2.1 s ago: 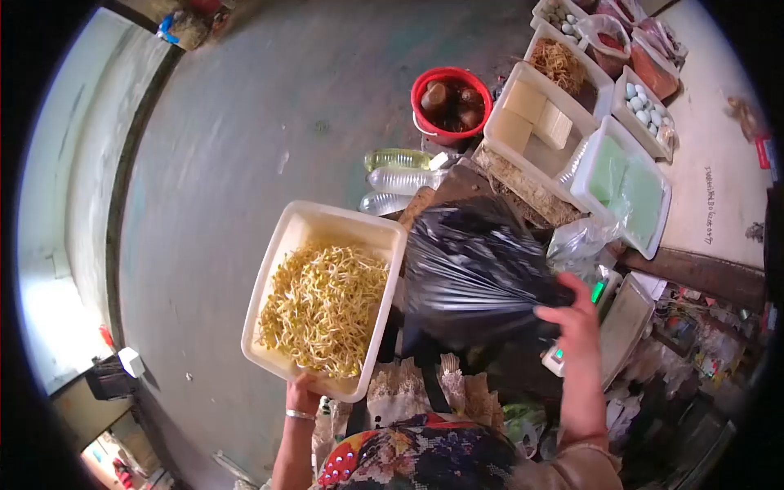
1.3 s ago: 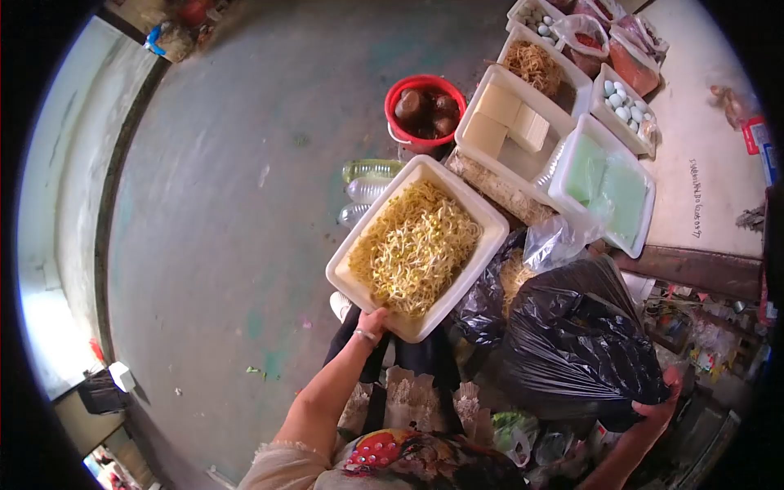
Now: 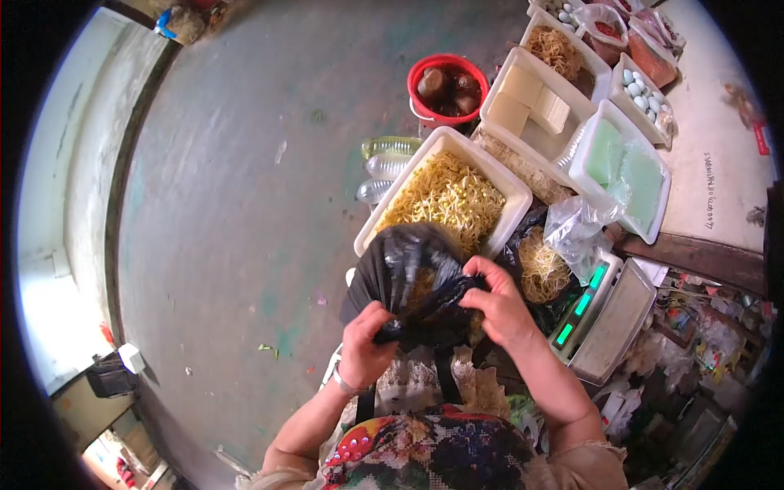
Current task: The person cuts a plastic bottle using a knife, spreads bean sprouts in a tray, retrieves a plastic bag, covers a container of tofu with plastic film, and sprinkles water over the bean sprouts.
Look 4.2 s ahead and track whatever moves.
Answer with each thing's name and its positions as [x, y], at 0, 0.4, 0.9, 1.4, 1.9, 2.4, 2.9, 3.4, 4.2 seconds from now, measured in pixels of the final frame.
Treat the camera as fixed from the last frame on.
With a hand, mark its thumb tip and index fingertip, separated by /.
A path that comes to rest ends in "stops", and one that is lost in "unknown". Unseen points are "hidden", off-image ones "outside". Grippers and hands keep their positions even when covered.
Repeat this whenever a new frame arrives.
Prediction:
black plastic bag of sprouts: [414, 284] [437, 275] [423, 273] [430, 262] [428, 265] [434, 273] [437, 277] [426, 284] [376, 310]
left hand: [391, 339]/[392, 322] [380, 323]/[366, 319] [389, 331]/[388, 323] [421, 322]/[429, 312] [433, 326]/[438, 317] [406, 338]/[410, 325] [394, 347]/[404, 331] [387, 350]/[397, 333] [233, 382]/[238, 383]
right hand: [456, 301]/[464, 279] [502, 256]/[507, 211] [409, 277]/[413, 237] [406, 279]/[405, 249] [422, 253]/[418, 235] [430, 276]/[429, 253] [455, 282]/[459, 253] [459, 286]/[465, 241] [361, 335]/[355, 337]

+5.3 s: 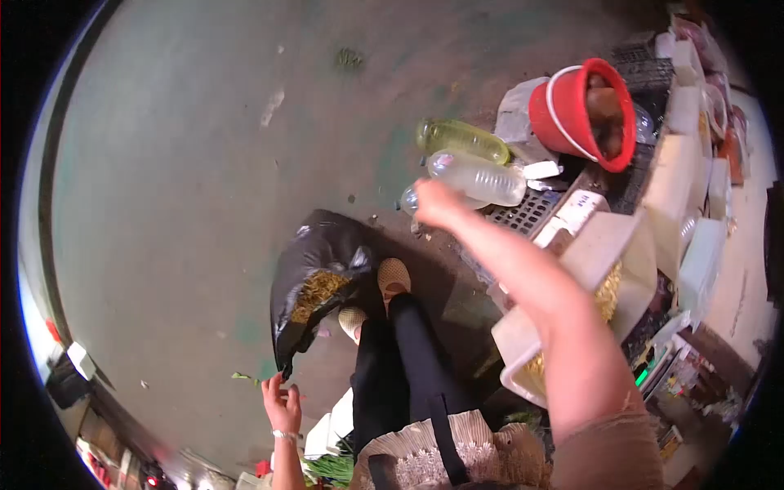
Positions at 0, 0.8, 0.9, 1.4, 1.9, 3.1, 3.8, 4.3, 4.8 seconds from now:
black plastic bag of sprouts: [321, 279] [336, 275] stops
large clear plastic bottle: [478, 179] [443, 189] [417, 211] outside outside outside outside outside [668, 489]
left hand: [292, 390]/[283, 373] [344, 396]/[337, 376] [344, 394]/[337, 375] outside/[281, 444] outside outside/[603, 473] outside/[620, 464] outside/[627, 479] outside/[660, 472]
right hand: [425, 214]/[425, 193] [445, 194]/[443, 174] [417, 218]/[412, 202] outside/[331, 465] unknown

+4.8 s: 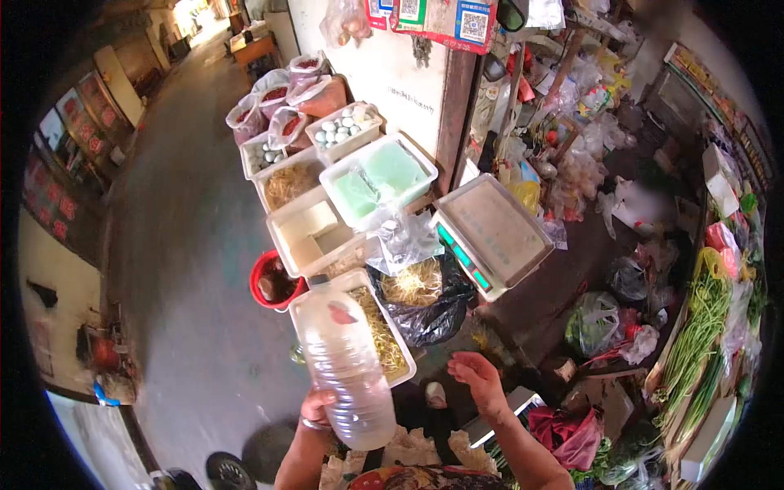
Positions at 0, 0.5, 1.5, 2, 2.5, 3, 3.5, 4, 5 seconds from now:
large clear plastic bottle: [344, 365] [326, 349] [359, 332] [362, 336] [358, 324] [365, 340] [370, 350] [373, 343] [353, 357]
left hand: [333, 396]/[346, 363] [318, 376]/[326, 351] [359, 356]/[368, 348] [372, 363]/[376, 357] [371, 352]/[374, 345] [377, 365]/[381, 359] [378, 379]/[383, 369] [372, 368]/[378, 359] [362, 360]/[344, 357]
right hand: [459, 367]/[456, 353] [455, 230]/[452, 225] [387, 153]/[402, 150] [382, 153]/[399, 153] [378, 151]/[391, 156] [378, 153]/[390, 162] [381, 148]/[395, 161] [396, 126]/[401, 126] [385, 331]/[388, 334]

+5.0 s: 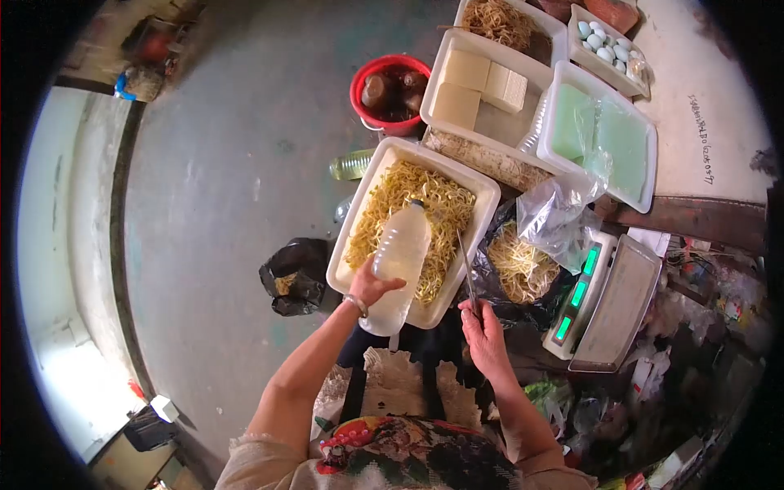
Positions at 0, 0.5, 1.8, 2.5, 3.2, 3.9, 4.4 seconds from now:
large clear plastic bottle: [397, 267] [396, 267] [395, 270] [400, 266] [398, 266] [398, 265] [381, 261]
small knife: [469, 277] [424, 292] [404, 328] [461, 270] [459, 238] [454, 196] [449, 205]
left hand: [404, 284]/[388, 255] [399, 316]/[360, 264] [383, 309]/[367, 272] [413, 292]/[375, 241] [391, 275]/[377, 250] [389, 273]/[381, 252] [371, 278]/[364, 258]
right hand: [466, 312]/[463, 312] [439, 318]/[441, 300] [407, 333]/[413, 337] [432, 294]/[444, 289] [427, 265]/[444, 264] [444, 216]/[447, 218] [438, 227]/[441, 226]

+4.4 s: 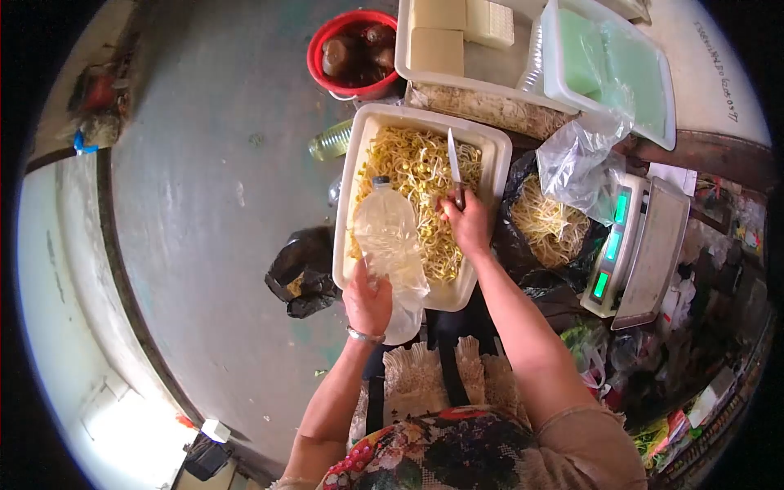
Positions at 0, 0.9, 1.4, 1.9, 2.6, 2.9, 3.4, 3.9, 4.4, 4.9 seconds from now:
large clear plastic bottle: [390, 257] [398, 241] [399, 224] [406, 233] [405, 229] [413, 226] [420, 233] [421, 233] [422, 238] [419, 231]
small knife: [454, 169] [452, 174] [409, 213] [444, 205] [443, 207] [453, 202] [463, 193] [471, 190] [476, 184] [489, 175]
left hand: [383, 279]/[369, 257] [408, 261]/[366, 232] [398, 277]/[399, 255] [322, 256]/[323, 255] [354, 263]/[353, 250] [406, 266]/[389, 247] [377, 247]/[394, 247] [371, 220]/[405, 212] [390, 238]/[391, 223] [399, 261]/[389, 232]
right hand: [446, 198]/[449, 196] [445, 211]/[444, 208] [402, 261]/[405, 252] [425, 248]/[440, 243] [426, 248]/[446, 235] [433, 239]/[451, 230] [439, 224]/[454, 217] [447, 220]/[461, 216] [459, 222]/[474, 218] [468, 222]/[478, 211]

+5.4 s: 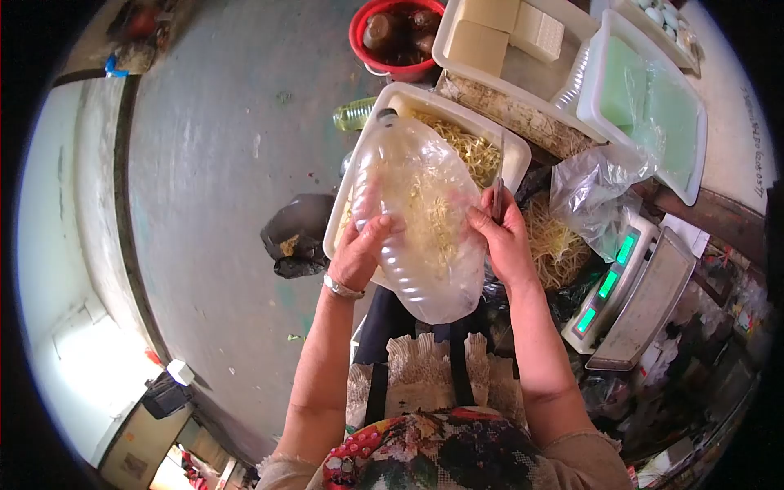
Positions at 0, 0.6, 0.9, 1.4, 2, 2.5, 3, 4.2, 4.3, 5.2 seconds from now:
large clear plastic bottle: [419, 218] [421, 219] [417, 214] [419, 208] [425, 225] [449, 224] [348, 187] [345, 67] stops
small knife: [500, 179] [506, 173] [517, 170] [535, 170] [510, 166] [530, 173] [431, 154] [424, 191] [425, 184] [451, 177]
left hand: [386, 218]/[380, 184] [391, 230]/[389, 201] [403, 259]/[389, 215] [406, 273]/[386, 208] [384, 218]/[391, 203] [396, 252]/[389, 220] [360, 255]/[324, 206] [317, 160]/[306, 131] [321, 182]/[314, 153] [410, 214]/[410, 163]
right hand: [470, 210]/[483, 206] [473, 216]/[482, 205] [480, 224]/[491, 211] [489, 227]/[499, 215] [477, 209]/[479, 207] [496, 222]/[498, 214] [398, 207]/[398, 189] [424, 194]/[429, 176] [427, 186]/[431, 168] [435, 200]/[454, 181]

